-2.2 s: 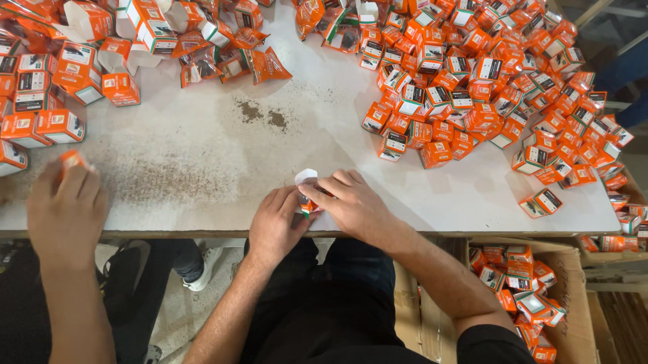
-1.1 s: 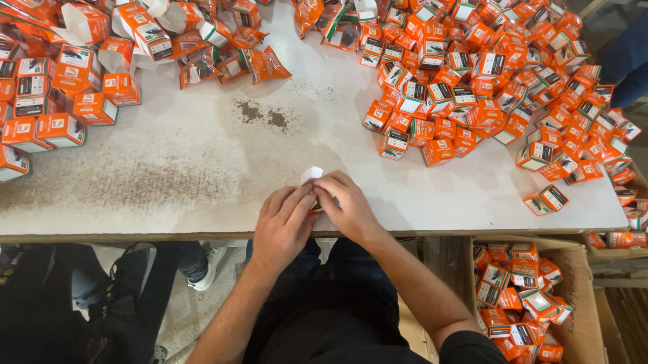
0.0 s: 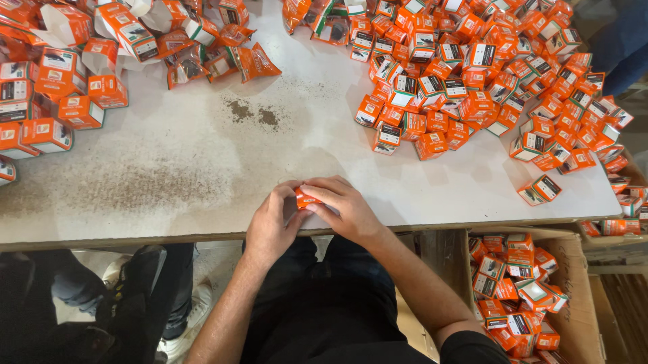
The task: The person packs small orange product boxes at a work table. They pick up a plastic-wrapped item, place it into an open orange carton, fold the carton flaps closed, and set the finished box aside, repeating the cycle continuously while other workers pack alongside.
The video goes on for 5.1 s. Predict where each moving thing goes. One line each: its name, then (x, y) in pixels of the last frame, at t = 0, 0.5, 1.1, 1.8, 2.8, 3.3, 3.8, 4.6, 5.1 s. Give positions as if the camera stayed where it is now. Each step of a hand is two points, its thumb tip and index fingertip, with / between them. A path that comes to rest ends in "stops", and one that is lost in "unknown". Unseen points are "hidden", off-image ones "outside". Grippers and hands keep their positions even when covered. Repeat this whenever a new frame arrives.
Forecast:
orange product carton: (307, 198) (305, 199) (320, 186) (377, 137) stops
orange product carton: (201, 30) (201, 30) (201, 30) (189, 25) (305, 170) (284, 147) (316, 174) (311, 202) (313, 192)
plastic-wrapped orange packet: (254, 63) (254, 63) (254, 63) (241, 55) (338, 193) (335, 189) (349, 189) (338, 194) (354, 205)
left hand: (307, 211)/(290, 192) (306, 212)/(301, 197) (292, 211)/(299, 187) (237, 41)/(219, 25) (293, 170)/(280, 165) (304, 172)/(286, 145) (311, 190)/(314, 160) (313, 230)/(299, 208) (311, 216)/(306, 175)
right hand: (310, 208)/(302, 189) (314, 204)/(304, 187) (327, 197)/(322, 178) (221, 63)/(224, 25) (319, 203)/(333, 193) (314, 187)/(318, 167) (328, 185)/(333, 159) (324, 188)/(324, 180) (337, 221)/(357, 193)

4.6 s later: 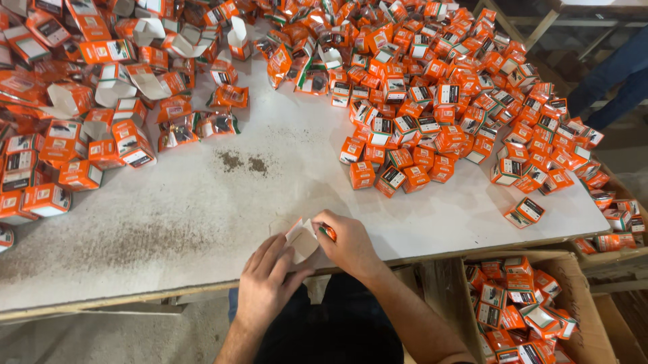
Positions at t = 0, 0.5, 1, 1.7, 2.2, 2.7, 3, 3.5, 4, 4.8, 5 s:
orange product carton: (301, 243) (303, 233) (299, 232) (302, 231) (299, 234) (308, 243) (306, 242) (378, 225) (443, 183) hidden hidden
plastic-wrapped orange packet: (328, 233) (344, 242) (302, 233) (307, 230) hidden hidden hidden hidden hidden hidden hidden
bunch of closed orange cartons: (400, 156) (400, 156) (400, 156) (400, 156) (400, 156) (400, 156) (400, 156) (400, 156) (424, 154) (437, 140) (437, 140)
left hand: (306, 270)/(290, 250) (304, 256)/(296, 217) (305, 255)/(297, 231) (305, 253)/(303, 235) (306, 255)/(301, 235) (304, 255)/(287, 240) (305, 256)/(291, 238) (335, 243)/(323, 185) (425, 190)/(416, 137) (353, 82)/(359, 55) (331, 66)/(336, 52)
right hand: (314, 227)/(314, 219) (329, 259)/(347, 229) (304, 237)/(305, 224) (309, 229)/(317, 212) (310, 245)/(310, 227) (314, 252)/(304, 235) (312, 246)/(307, 232) (380, 235)/(375, 220) (421, 193)/(455, 158) (455, 196)/(484, 173) (449, 195)/(467, 174)

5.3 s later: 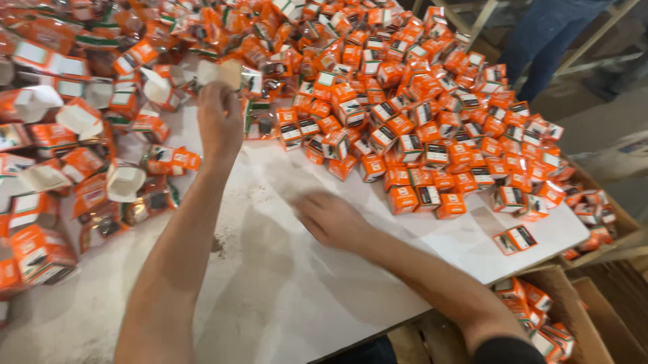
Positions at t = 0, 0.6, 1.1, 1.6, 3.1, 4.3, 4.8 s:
orange product carton: (225, 78) (196, 243) (257, 338) (275, 325) (287, 314) (287, 306) (294, 317)
plastic-wrapped orange packet: (261, 121) (258, 207) (327, 291) (309, 301) (288, 313) hidden hidden
left hand: (234, 84)/(233, 81) (186, 265)/(177, 267) outside/(244, 357) (260, 363)/(260, 346) (292, 350)/(274, 322) (288, 348)/(277, 337) (286, 352)/(266, 331)
right hand: (296, 216)/(290, 200) (245, 225)/(249, 204) (319, 306)/(325, 308) (293, 311)/(296, 302) (287, 329)/(283, 313) (303, 338)/(290, 324) (299, 358)/(286, 338)

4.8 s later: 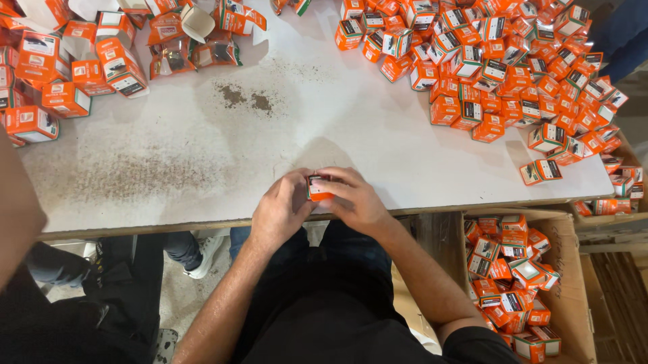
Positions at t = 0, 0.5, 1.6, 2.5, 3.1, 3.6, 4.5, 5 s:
orange product carton: (320, 188) (320, 185) (408, 84) stops
orange product carton: (241, 18) (241, 18) (209, 3) (296, 68) (313, 164) (313, 181) (308, 168) (311, 172)
plastic-wrapped orange packet: (217, 54) (217, 54) (208, 53) (325, 90) (333, 158) (337, 170) (310, 164) (314, 183)
left hand: (312, 204)/(302, 178) (315, 203)/(313, 194) (228, 15)/outside (308, 77)/(283, 45) (319, 190)/(304, 154) (300, 183)/(289, 184) (315, 193)/(301, 161) (313, 192)/(305, 166)
right hand: (324, 206)/(318, 184) (321, 201)/(320, 191) (194, 70)/(190, 39) (305, 75)/(310, 92) (312, 162)/(314, 152) (331, 175)/(328, 160) (334, 192)/(310, 174) (318, 184)/(312, 170)

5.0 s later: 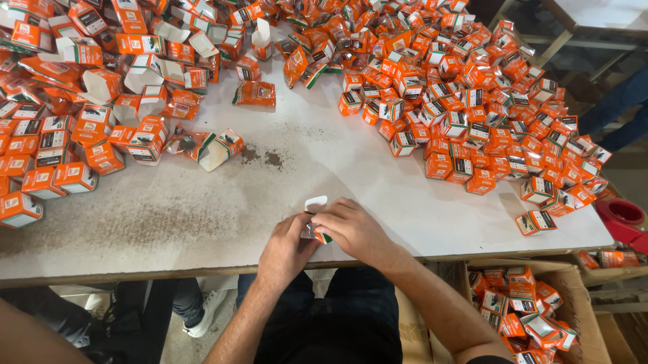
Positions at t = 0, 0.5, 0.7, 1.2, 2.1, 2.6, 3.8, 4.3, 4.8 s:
orange product carton: (316, 222) (318, 226) (318, 227) (318, 226) (322, 231) (322, 230) (379, 144) stops
orange product carton: (221, 150) (221, 150) (221, 150) (221, 150) (221, 150) (221, 150) (192, 231) (294, 196) (312, 228)
plastic-wrapped orange packet: (188, 144) (188, 144) (188, 144) (188, 144) (188, 144) (188, 144) (241, 158) (334, 182) (332, 227)
left hand: (318, 241)/(310, 216) (316, 248)/(312, 221) (321, 244)/(314, 218) (316, 245)/(316, 226) (318, 247)/(308, 223) (317, 247)/(315, 239) (202, 242)/(172, 232) (292, 213)/(282, 179) (295, 245)/(297, 233)
right hand: (322, 232)/(316, 220) (325, 245)/(323, 222) (324, 232)/(323, 221) (323, 237)/(321, 219) (326, 238)/(322, 223) (329, 248)/(324, 232) (226, 172)/(237, 161) (329, 172)/(322, 172) (324, 218)/(323, 213)

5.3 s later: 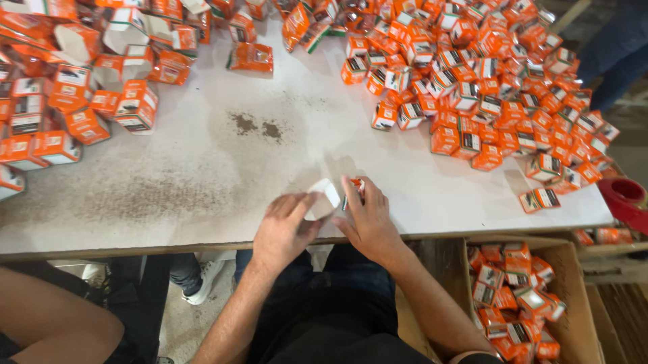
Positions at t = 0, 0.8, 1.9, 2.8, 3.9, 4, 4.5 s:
orange product carton: (321, 200) (321, 200) (319, 202) (326, 208) (373, 94) stops
plastic-wrapped orange packet: (354, 190) (325, 204) (319, 204) hidden hidden hidden hidden
left hand: (317, 224)/(316, 196) (316, 224)/(315, 192) (317, 224)/(305, 197) (320, 223)/(313, 214) (234, 30)/outside (202, 27)/(154, 1) (205, 39)/(166, 8)
right hand: (335, 221)/(346, 182) (333, 223)/(322, 196) (323, 208)/(321, 205) (328, 214)/(335, 184) (313, 114)/(313, 96) (278, 94)/(276, 74) (223, 57)/(217, 35)

